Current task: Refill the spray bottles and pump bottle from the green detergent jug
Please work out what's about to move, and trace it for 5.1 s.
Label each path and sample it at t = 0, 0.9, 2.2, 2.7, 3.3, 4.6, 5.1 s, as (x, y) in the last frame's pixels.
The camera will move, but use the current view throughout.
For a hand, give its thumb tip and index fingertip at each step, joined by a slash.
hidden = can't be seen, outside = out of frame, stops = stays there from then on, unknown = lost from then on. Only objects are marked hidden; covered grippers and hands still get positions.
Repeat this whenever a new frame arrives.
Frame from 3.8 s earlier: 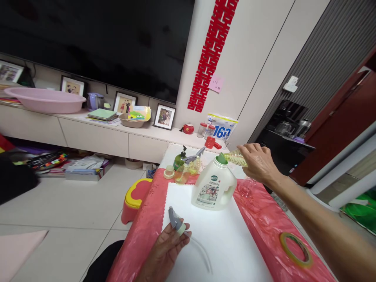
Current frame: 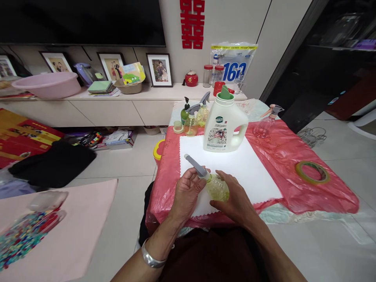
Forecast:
yellow transparent spray bottle: (218, 189) (216, 190) (214, 191) (213, 192) (212, 195) (248, 179) (244, 180)
gray and green spray head: (197, 166) (198, 167) (197, 165) (199, 168) (191, 172) (258, 150) hidden
left hand: (207, 178)/(204, 171) (206, 179)/(205, 171) (206, 177)/(202, 170) (207, 178)/(202, 166) (205, 181)/(203, 170) (223, 195)/(224, 185) unknown
right hand: (216, 201)/(215, 172) (214, 203)/(213, 172) (208, 204)/(211, 173) (208, 205)/(209, 175) (207, 207)/(207, 175) (239, 185)/(242, 165) unknown

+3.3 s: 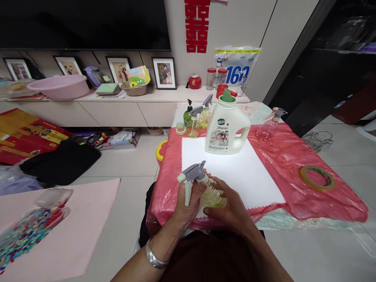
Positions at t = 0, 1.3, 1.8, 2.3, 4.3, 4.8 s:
yellow transparent spray bottle: (213, 197) (250, 182) (245, 183) (239, 184) hidden hidden
gray and green spray head: (193, 173) (260, 152) hidden hidden hidden hidden
left hand: (206, 182)/(204, 171) (223, 197)/(225, 187) unknown
right hand: (208, 209)/(208, 176) (240, 188)/(244, 167) unknown

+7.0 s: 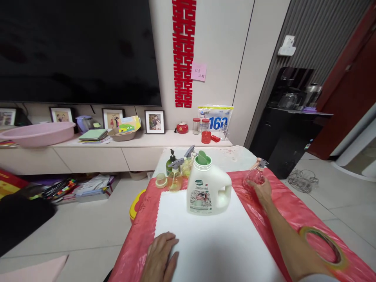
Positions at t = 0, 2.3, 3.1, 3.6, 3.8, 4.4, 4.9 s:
pink transparent spray bottle: (253, 181) hidden hidden hidden outside outside (257, 200)
gray and pink spray head: (261, 164) outside outside outside outside (142, 221) (152, 223)
left hand: (177, 253)/(178, 242) outside outside outside outside (150, 230)/(149, 223) (154, 234)/(155, 225)

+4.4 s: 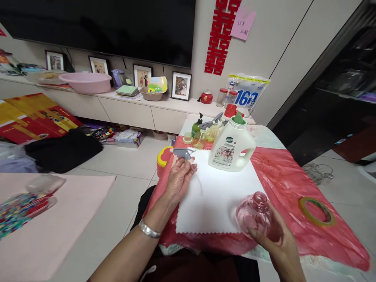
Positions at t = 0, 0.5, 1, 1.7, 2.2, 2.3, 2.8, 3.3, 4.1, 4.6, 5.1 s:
pink transparent spray bottle: (254, 216) (280, 159) (266, 125) (262, 119) (262, 116) (262, 115) (262, 112) (259, 109) (273, 132) (229, 202) (215, 202)
gray and pink spray head: (183, 155) (184, 162) (183, 162) (184, 161) (184, 161) (184, 161) (184, 161) (183, 161) (181, 161) (170, 155) (189, 167)
left hand: (190, 161)/(186, 159) (187, 168)/(186, 164) (187, 168)/(186, 163) (186, 168)/(187, 163) (186, 167)/(186, 163) (186, 167)/(186, 163) (186, 166)/(186, 164) (186, 166)/(186, 163) (186, 166)/(183, 164) (175, 160)/(175, 158) (197, 176)/(196, 169)
right hand: (251, 223)/(262, 200) (269, 166)/(287, 145) (263, 134)/(270, 112) (270, 125)/(262, 105) (274, 121)/(262, 102) (273, 119)/(262, 101) (276, 114)/(261, 97) (271, 111)/(253, 98) (265, 142)/(274, 117) (230, 212)/(229, 186) (211, 213)/(219, 185)

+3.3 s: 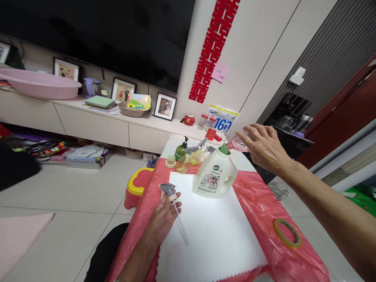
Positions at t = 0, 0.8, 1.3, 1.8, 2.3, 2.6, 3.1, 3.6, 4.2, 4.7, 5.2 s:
pink transparent spray bottle: (241, 143) (254, 163) (220, 238) (206, 242) (203, 247) (204, 249) (202, 254) (205, 256) (204, 257) stops
gray and pink spray head: (169, 190) (166, 191) (156, 186) (180, 202) (188, 207) (188, 208) (190, 207) (192, 209) stops
left hand: (173, 197)/(171, 193) (172, 197)/(168, 195) (161, 191)/(162, 190) (191, 214)/(187, 203) (197, 222)/(195, 213) (195, 226)/(194, 212) (196, 222)/(196, 215) (197, 223)/(197, 214) stops
right hand: (251, 145)/(237, 134) (249, 172)/(253, 151) (221, 251)/(219, 218) (203, 257)/(210, 219) (196, 260)/(207, 221) (197, 263)/(206, 222) (197, 266)/(207, 226) (199, 267)/(211, 227) (201, 269)/(208, 228) (201, 270)/(208, 229) (201, 274)/(207, 230)

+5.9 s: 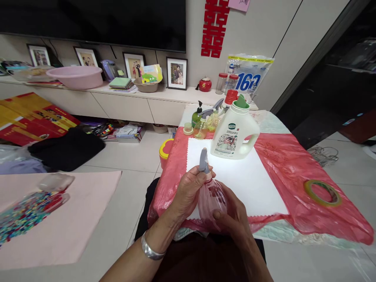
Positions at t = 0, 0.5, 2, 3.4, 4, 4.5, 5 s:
pink transparent spray bottle: (212, 204) (215, 205) (212, 211) (209, 199) (192, 185) (185, 162) (210, 143)
gray and pink spray head: (204, 161) (209, 163) (200, 168) (201, 163) (177, 157) (174, 138) (208, 123)
pale detergent jug with green spout: (234, 131) (234, 131) (234, 131) (234, 131) (233, 135) (246, 137) (251, 143)
left hand: (207, 173)/(210, 169) (204, 172)/(209, 174) (209, 178)/(211, 174) (210, 175)/(209, 170) (185, 165)/(186, 160) (183, 146)/(182, 142) (216, 130)/(212, 126)
right hand: (214, 211)/(215, 182) (217, 211)/(216, 183) (222, 216)/(215, 185) (212, 208)/(211, 175) (249, 136)/(254, 126) (261, 135)/(265, 129) (269, 145)/(268, 141)

